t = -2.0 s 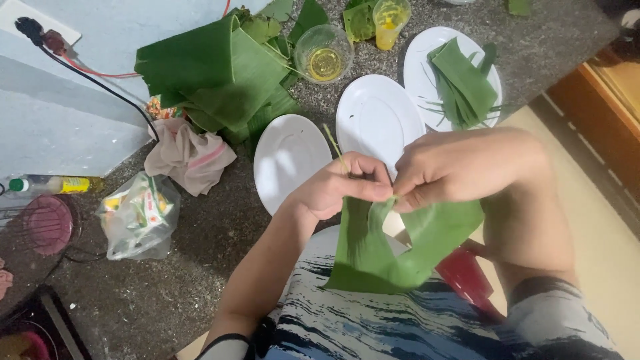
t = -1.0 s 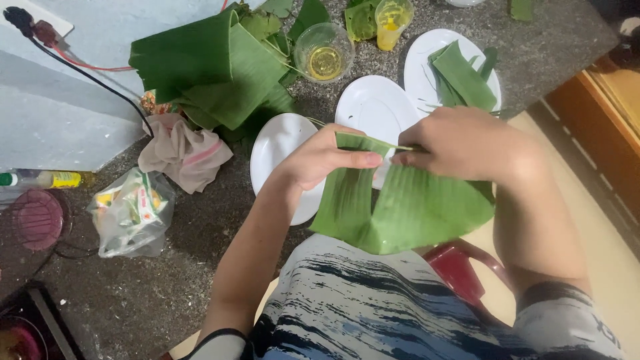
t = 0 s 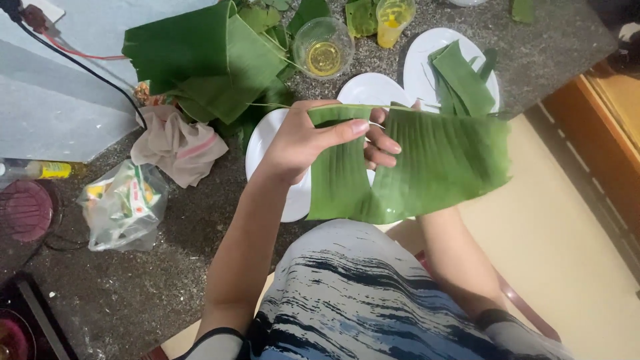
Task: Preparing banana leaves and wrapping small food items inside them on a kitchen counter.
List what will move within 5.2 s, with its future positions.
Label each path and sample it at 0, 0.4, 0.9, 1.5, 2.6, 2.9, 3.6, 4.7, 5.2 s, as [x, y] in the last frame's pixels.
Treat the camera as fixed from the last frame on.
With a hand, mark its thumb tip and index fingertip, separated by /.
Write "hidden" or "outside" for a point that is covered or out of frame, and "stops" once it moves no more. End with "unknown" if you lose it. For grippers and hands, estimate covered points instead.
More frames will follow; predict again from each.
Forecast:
wide banana leaf piece: [428, 165] [442, 149] [446, 112] [387, 193] [411, 204] [423, 201] [535, 206] [424, 167] [415, 183]
narrow rectangular banana leaf piece: [337, 168] [331, 171] [293, 183] [323, 178] [327, 189] [324, 192] [377, 133] [462, 81] [462, 81]
left hand: [370, 122]/[374, 125] [363, 129]/[343, 140] [305, 135]/[305, 136] [360, 155]/[363, 151] [357, 151]/[333, 174] [353, 175]/[320, 188] [399, 76]/[393, 103] [400, 109]/[401, 121] outside
right hand: [410, 115]/[384, 117] [425, 113]/[413, 120] [496, 74]/[485, 86] [374, 149]/[369, 149] [395, 144]/[402, 155] [416, 133]/[421, 143] [602, 149]/[584, 167] [429, 124]/[426, 135] [428, 140]/[420, 156]

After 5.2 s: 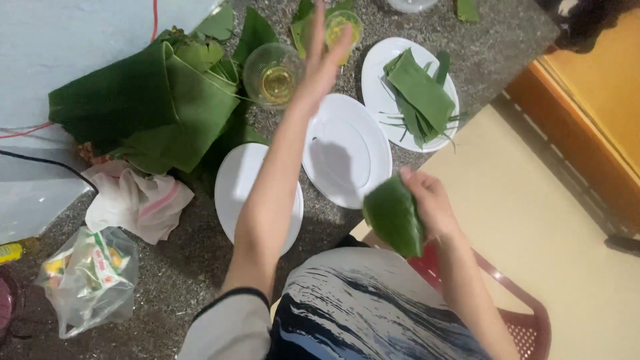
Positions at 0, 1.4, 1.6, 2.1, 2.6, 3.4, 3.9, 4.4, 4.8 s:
wide banana leaf piece: [394, 215] [339, 183] [341, 186] [396, 176] [454, 194] [352, 148] [418, 86] stops
left hand: [349, 24]/[318, 5] [343, 190]/[331, 166] [333, 193]/[329, 174] [286, 179]/[296, 164] [265, 156]/[265, 177] [342, 164]/[348, 149] [295, 177]/[289, 163] [223, 181]/[204, 169] [213, 179]/[197, 170]
right hand: [399, 170]/[394, 185] [335, 188]/[338, 175] [339, 198]/[337, 182] [411, 187]/[400, 174] [481, 185]/[481, 192] [367, 146]/[373, 130] [434, 94]/[437, 87] [376, 138]/[377, 128] [330, 193]/[326, 188]

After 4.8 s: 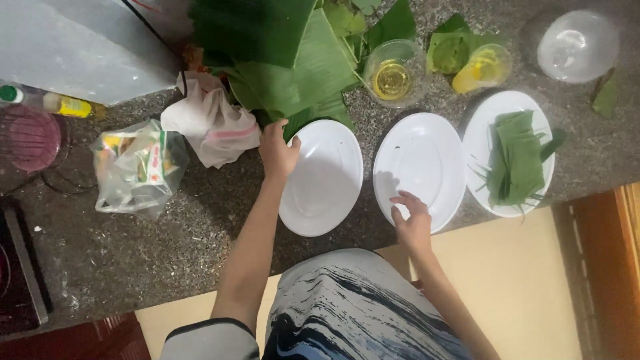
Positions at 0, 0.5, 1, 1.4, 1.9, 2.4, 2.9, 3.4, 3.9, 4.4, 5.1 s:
left hand: [295, 138]/[285, 122] [269, 154]/[269, 148] [250, 153]/[252, 150] [248, 153]/[254, 153] [248, 161]/[252, 159] [249, 160]/[253, 159] [249, 170]/[253, 169] [266, 156]/[269, 154] [294, 59]/[294, 76] [278, 56]/[282, 74] [243, 57]/[242, 57]
right hand: [395, 207]/[393, 200] [362, 116]/[356, 107] [345, 109]/[341, 99] [426, 4]/[421, 5] [425, 19]/[419, 14] [405, 11]/[406, 14] [401, 6]/[406, 0] [327, 71]/[328, 68] [293, 62]/[298, 70] [298, 58]/[302, 67] [274, 43]/[278, 9]

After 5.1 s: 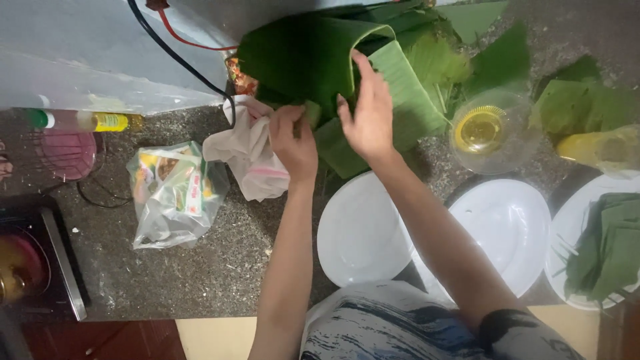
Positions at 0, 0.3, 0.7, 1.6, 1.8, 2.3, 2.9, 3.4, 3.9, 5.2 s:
long banana leaf strip: [311, 115] [332, 183] [315, 244] outside outside outside outside outside outside outside
left hand: [305, 111]/[304, 113] [333, 178]/[336, 182] [317, 249]/[308, 241] outside outside outside outside outside outside outside
right hand: [345, 96]/[359, 58] [348, 90]/[353, 89] [371, 158]/[379, 144] outside outside outside outside outside outside outside

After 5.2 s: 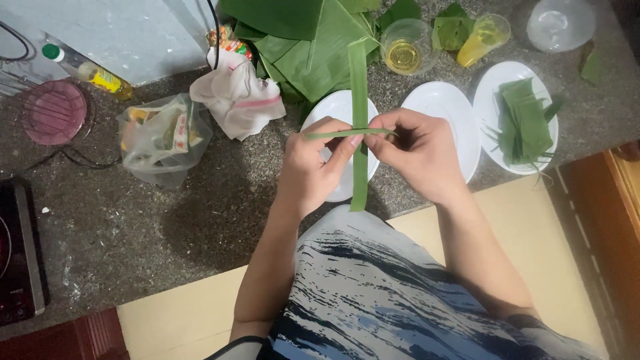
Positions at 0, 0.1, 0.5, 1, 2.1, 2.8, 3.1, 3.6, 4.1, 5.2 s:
long banana leaf strip: [360, 130] [361, 130] [366, 134] [361, 129] [300, 84] [362, 122] [365, 123] [377, 128] [372, 125] [349, 117]
left hand: [358, 135]/[360, 145] [357, 132]/[361, 143] [364, 139]/[367, 148] [358, 131]/[357, 141] [310, 101]/[312, 117] [355, 123]/[355, 126] [362, 130]/[363, 135] [368, 136]/[374, 140] [363, 129]/[367, 133] [338, 112]/[344, 112]
right hand: [367, 142]/[369, 133] [366, 142]/[368, 134] [372, 148]/[370, 142] [378, 141]/[375, 124] [539, 86]/[529, 133] [375, 132]/[376, 117] [368, 130]/[374, 124] [381, 137]/[382, 140] [371, 135]/[372, 129] [392, 120]/[393, 111]

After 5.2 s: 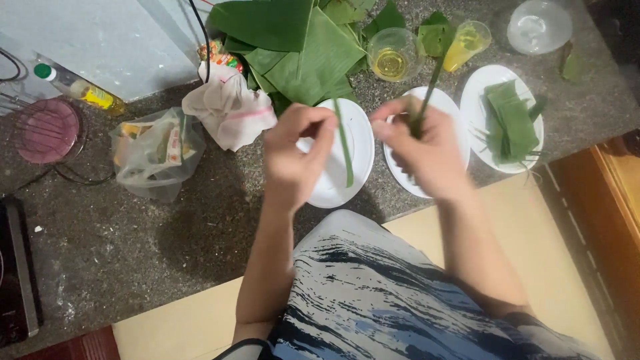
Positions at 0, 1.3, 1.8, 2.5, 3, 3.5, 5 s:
long banana leaf strip: [339, 125] [380, 116] [389, 120] [572, 138] [465, 167] [529, 126] [506, 129]
left hand: [329, 120]/[334, 119] [357, 121]/[359, 123] [341, 115]/[344, 115] [320, 93]/[321, 98] [457, 166]/[460, 162] [418, 155]/[416, 149] [423, 132]/[412, 130]
right hand: [381, 126]/[381, 117] [381, 127]/[377, 127] [406, 110]/[395, 119] [566, 125]/[592, 108] [458, 150]/[445, 152] [538, 91]/[537, 108] [499, 93]/[492, 98]

